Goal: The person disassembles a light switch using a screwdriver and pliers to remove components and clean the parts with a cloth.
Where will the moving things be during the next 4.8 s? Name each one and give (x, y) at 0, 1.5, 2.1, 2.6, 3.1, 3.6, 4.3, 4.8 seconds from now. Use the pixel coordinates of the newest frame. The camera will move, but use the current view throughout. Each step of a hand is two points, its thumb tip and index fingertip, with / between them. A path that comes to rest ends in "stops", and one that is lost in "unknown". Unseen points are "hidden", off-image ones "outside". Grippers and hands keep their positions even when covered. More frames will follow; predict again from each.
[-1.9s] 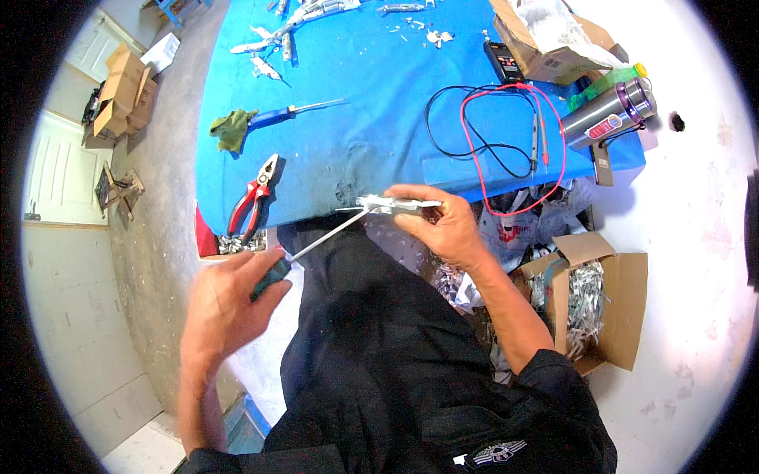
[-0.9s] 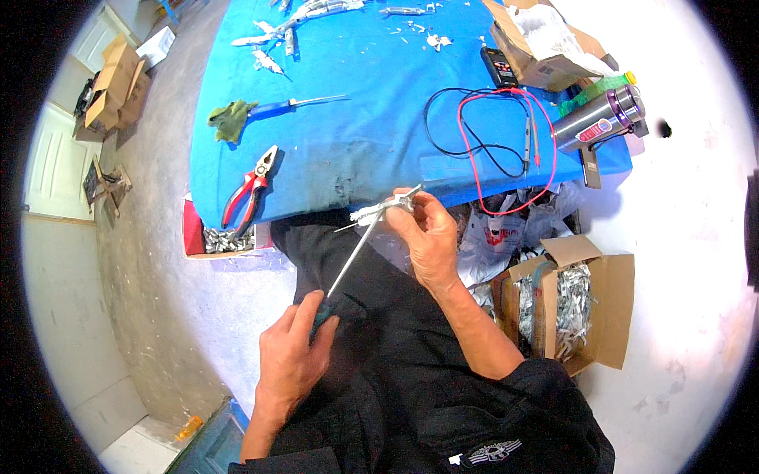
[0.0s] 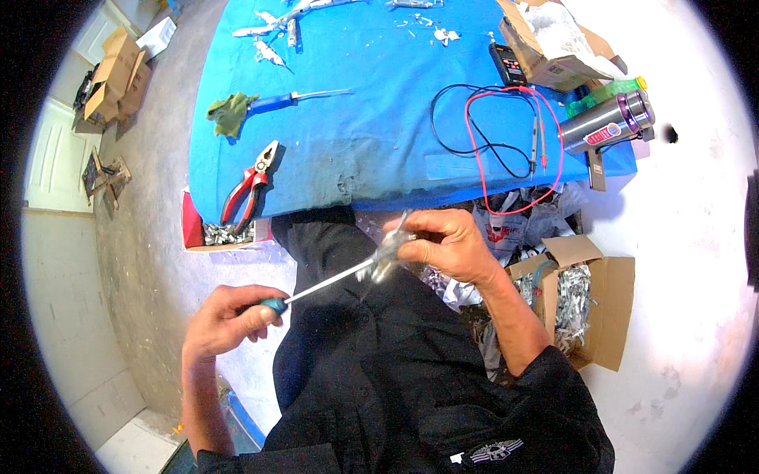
teal-handled screwdriver: (292, 299) (344, 293) (339, 293) (299, 254) (326, 147) (320, 141) stops
small silver metal cylinder component: (394, 242) (384, 204) (405, 194) (416, 197) (421, 207) (389, 208) (370, 241) (357, 234)
long white plastic frame with metal tab: (384, 254) (371, 214) (391, 202) (402, 205) (404, 220) (384, 214) (359, 228) (345, 225)
left hand: (276, 311)/(282, 299) (337, 315)/(341, 301) (337, 320)/(331, 299) (301, 277)/(290, 256) (319, 172)/(308, 150) (380, 241)/(370, 215) (350, 244)/(351, 239) (347, 249)/(343, 243)
right hand: (398, 256)/(388, 230) (385, 212)/(393, 189) (398, 206)/(407, 180) (410, 208)/(421, 184) (425, 211)/(423, 185) (392, 217)/(389, 197) (348, 277)/(353, 241) (355, 262)/(353, 237)

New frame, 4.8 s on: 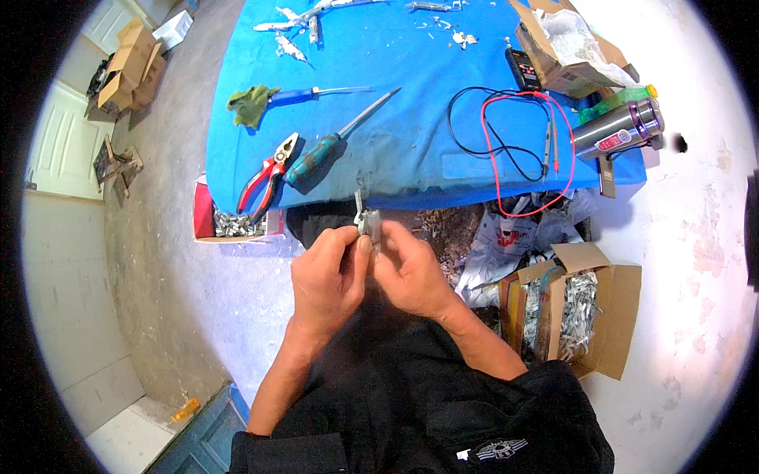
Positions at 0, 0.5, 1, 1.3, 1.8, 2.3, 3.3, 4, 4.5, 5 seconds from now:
small silver metal cylinder component: (372, 228) (366, 229) (365, 237) (366, 239) (366, 244) (367, 249) (403, 237) (402, 223) (394, 262) (379, 271)
long white plastic frame with metal tab: (361, 218) (352, 219) (347, 222) (359, 232) (354, 233) (349, 220) (238, 175) hidden hidden hidden
left hand: (362, 241)/(358, 235) (352, 242)/(347, 234) (343, 244)/(337, 237) (354, 260)/(350, 250) (357, 256)/(346, 231) (344, 242)/(339, 220) (221, 169)/(229, 156) (400, 231)/(398, 205) (378, 280)/(379, 264) (366, 279)/(363, 271)
right hand: (368, 255)/(368, 230) (366, 254)/(362, 228) (372, 257)/(351, 252) (366, 238)/(359, 238) (362, 237)/(358, 249) (370, 232)/(359, 249) (403, 247)/(391, 225) (399, 234)/(396, 220) (392, 277)/(387, 245) (385, 286)/(371, 258)

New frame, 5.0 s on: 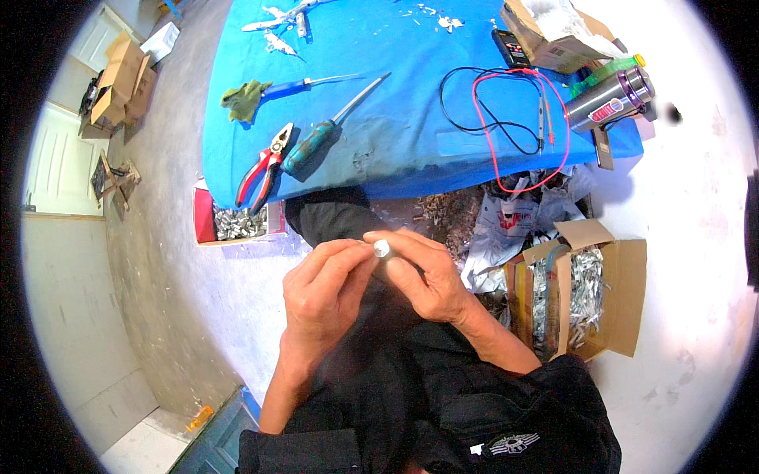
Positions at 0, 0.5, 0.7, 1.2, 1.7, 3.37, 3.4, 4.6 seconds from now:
small silver metal cylinder component: (382, 249) (376, 259) (371, 259) (406, 225) (397, 205) (367, 213) (367, 213) (361, 236)
small white plastic end piece: hidden hidden hidden (418, 255) (406, 232) hidden hidden hidden
left hand: (369, 257)/(365, 248) (360, 269)/(363, 258) (352, 261)/(353, 253) (281, 220)/(281, 205) (277, 190)/(271, 179) (354, 226)/(349, 208) (356, 228)/(352, 208) (340, 253)/(345, 230)
right hand: (389, 264)/(373, 237) (382, 270)/(366, 248) (381, 270)/(365, 250) (409, 227)/(391, 215) (399, 208)/(383, 197) (375, 226)/(360, 211) (375, 225)/(361, 211) (364, 249)/(353, 228)

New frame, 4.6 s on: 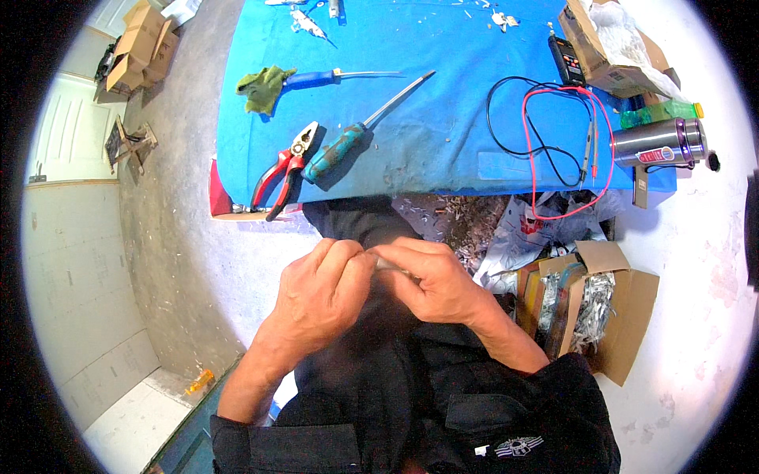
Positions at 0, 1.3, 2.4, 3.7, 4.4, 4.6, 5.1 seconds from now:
small silver metal cylinder component: (384, 263) (397, 254) (377, 269) (378, 269) (378, 274) (379, 274) (377, 289)
left hand: (360, 278)/(368, 258) (283, 295)/(285, 285) (354, 275)/(351, 277) (352, 272)/(350, 267) (354, 276)/(348, 270) (354, 278)/(349, 272) (316, 263)/(315, 264)
right hand: (385, 275)/(376, 252) (388, 269)/(386, 240) (376, 275)/(372, 257) (376, 274)/(371, 258) (373, 281)/(370, 263) (373, 277)/(370, 261) (370, 294)/(375, 278)

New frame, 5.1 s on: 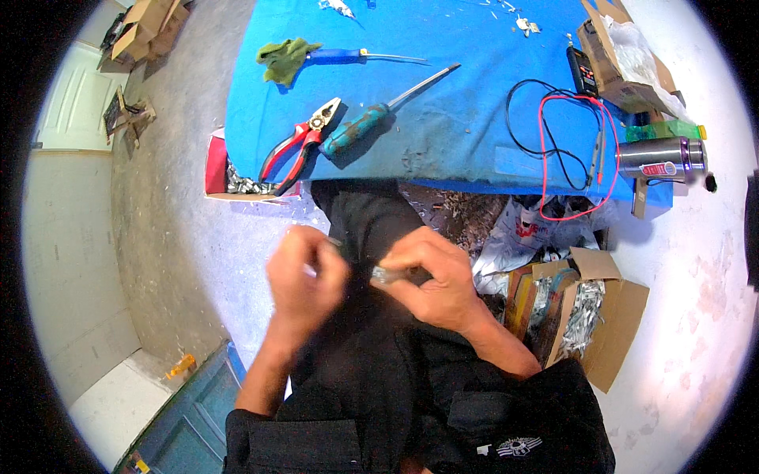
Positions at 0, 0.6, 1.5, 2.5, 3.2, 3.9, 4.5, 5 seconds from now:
small silver metal cylinder component: (389, 275) (400, 247) (413, 227) (383, 255) (370, 243) (368, 232) (365, 228) (365, 235)
small white plastic end piece: hidden hidden (404, 256) (365, 255) (356, 244) (353, 234) (348, 231) (348, 237)
left hand: (324, 245)/(323, 246) (286, 267)/(277, 277) (344, 277)/(334, 264) (363, 269)/(353, 251) (355, 254)/(340, 254) (354, 240)/(342, 251) (351, 239)/(344, 242) (350, 243)/(347, 242)
right hand: (381, 280)/(388, 263) (387, 264)/(393, 234) (418, 227)/(399, 212) (383, 268)/(380, 243) (367, 254)/(379, 243) (362, 242)/(379, 232) (361, 238)/(376, 230) (363, 244)/(370, 229)

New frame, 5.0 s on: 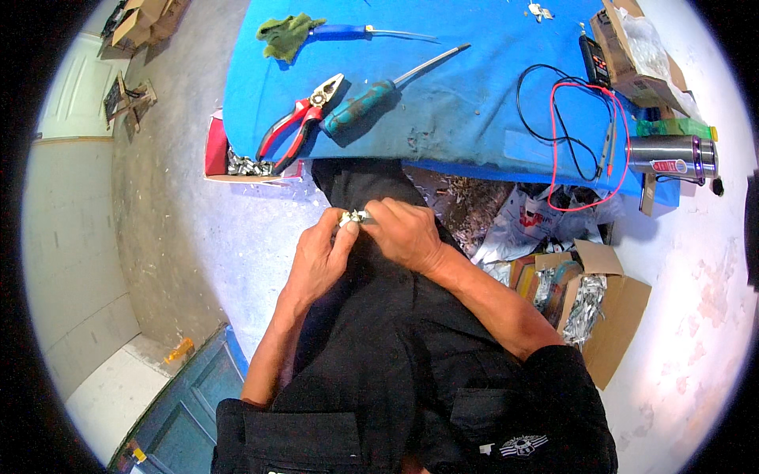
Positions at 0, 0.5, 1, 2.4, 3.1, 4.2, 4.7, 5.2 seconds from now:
small silver metal cylinder component: (366, 217) (369, 223) (365, 221) (371, 219) (370, 227) (449, 119) (455, 110) (444, 107)
small white plastic end piece: (349, 218) (353, 227) (351, 224) (305, 229) (306, 229) hidden hidden hidden
left hand: (351, 225)/(348, 223) (355, 233)/(353, 224) (354, 230)/(349, 226) (315, 230)/(308, 222) (316, 232)/(309, 218) (198, 196)/(197, 193) (248, 230)/(250, 226) (259, 238)/(262, 235)
right hand: (365, 227)/(372, 210) (369, 238)/(369, 214) (366, 230)/(369, 220) (372, 231)/(371, 208) (370, 236)/(373, 213) (443, 124)/(452, 110) (452, 117)/(458, 101) (462, 119)/(468, 97)

